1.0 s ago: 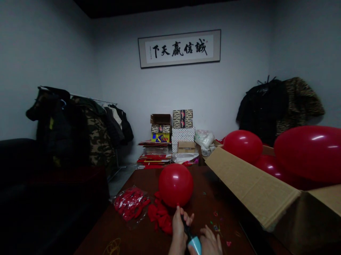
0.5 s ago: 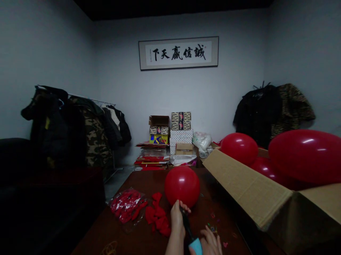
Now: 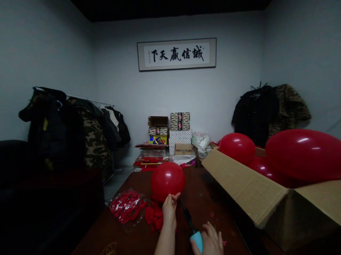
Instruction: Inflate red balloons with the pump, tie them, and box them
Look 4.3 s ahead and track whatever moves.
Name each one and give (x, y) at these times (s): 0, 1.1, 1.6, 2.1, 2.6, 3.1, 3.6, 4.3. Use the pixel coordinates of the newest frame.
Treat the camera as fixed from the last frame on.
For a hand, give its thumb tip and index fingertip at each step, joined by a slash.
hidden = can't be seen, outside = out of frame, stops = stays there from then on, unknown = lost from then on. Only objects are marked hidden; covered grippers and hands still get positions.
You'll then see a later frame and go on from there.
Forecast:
inflated red balloon: (168, 182) (185, 182) (197, 183) (195, 185) (192, 184) (184, 179) (186, 187) (181, 190)
left hand: (172, 193)/(174, 199) (181, 206)/(185, 215) (184, 205)/(189, 210) (178, 201)/(182, 199) (178, 201)/(181, 199) (192, 200)/(195, 199) (199, 209)/(201, 208) (199, 212)/(199, 213)

